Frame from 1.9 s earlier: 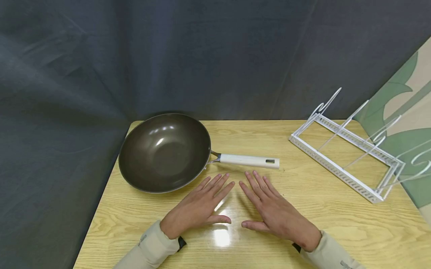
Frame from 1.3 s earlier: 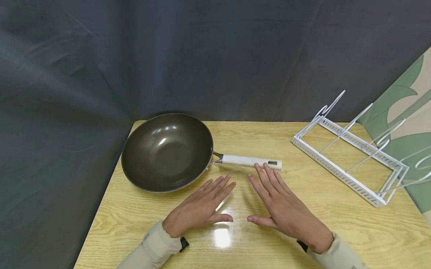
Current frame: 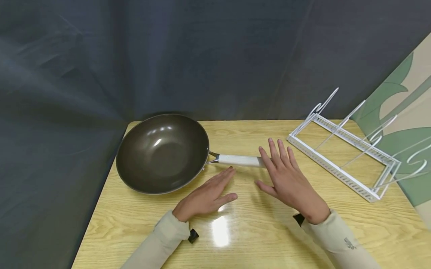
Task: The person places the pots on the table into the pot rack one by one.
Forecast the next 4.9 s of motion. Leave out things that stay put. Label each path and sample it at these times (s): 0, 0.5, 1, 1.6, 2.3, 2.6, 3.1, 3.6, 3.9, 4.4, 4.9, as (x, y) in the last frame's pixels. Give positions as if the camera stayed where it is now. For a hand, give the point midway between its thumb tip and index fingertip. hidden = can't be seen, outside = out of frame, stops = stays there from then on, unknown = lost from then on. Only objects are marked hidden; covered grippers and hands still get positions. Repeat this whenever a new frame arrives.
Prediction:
left hand: (239, 183) (240, 178) (242, 174) (241, 170) (238, 158) (234, 153) (231, 147) (228, 146) (228, 147) (230, 153) (231, 159)
right hand: (264, 167) (265, 163) (264, 159) (259, 162) (256, 163) (251, 166) (254, 171) (255, 172) (254, 175) (251, 187) (248, 196)

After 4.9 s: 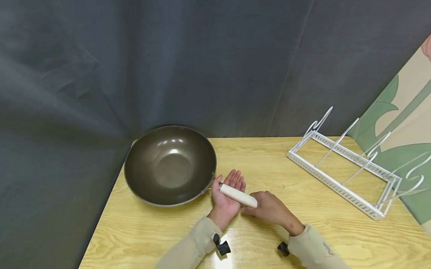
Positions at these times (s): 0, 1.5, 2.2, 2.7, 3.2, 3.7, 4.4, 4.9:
white wok with dark interior and white handle: (172, 166) (165, 160) (164, 154) (169, 148) (178, 142) (195, 133) (225, 118) (246, 113)
left hand: (233, 174) (218, 189) (218, 192) (224, 193) (231, 194) (241, 194) (259, 193) (270, 191)
right hand: (251, 210) (233, 220) (231, 225) (234, 229) (236, 232) (242, 235) (250, 232) (256, 229)

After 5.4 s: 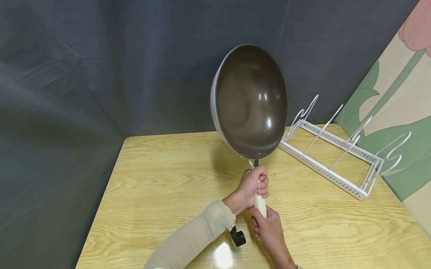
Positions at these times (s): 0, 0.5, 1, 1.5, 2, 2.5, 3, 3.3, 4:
white wok with dark interior and white handle: (249, 103) (260, 99) (272, 95) (285, 95) (308, 95) (315, 97) (326, 95) (333, 98) (338, 98)
left hand: (269, 177) (275, 175) (283, 175) (289, 177) (295, 181) (300, 182) (305, 177) (308, 177) (313, 171)
right hand: (256, 213) (261, 210) (266, 209) (269, 212) (273, 215) (277, 215) (280, 210) (282, 206) (284, 197)

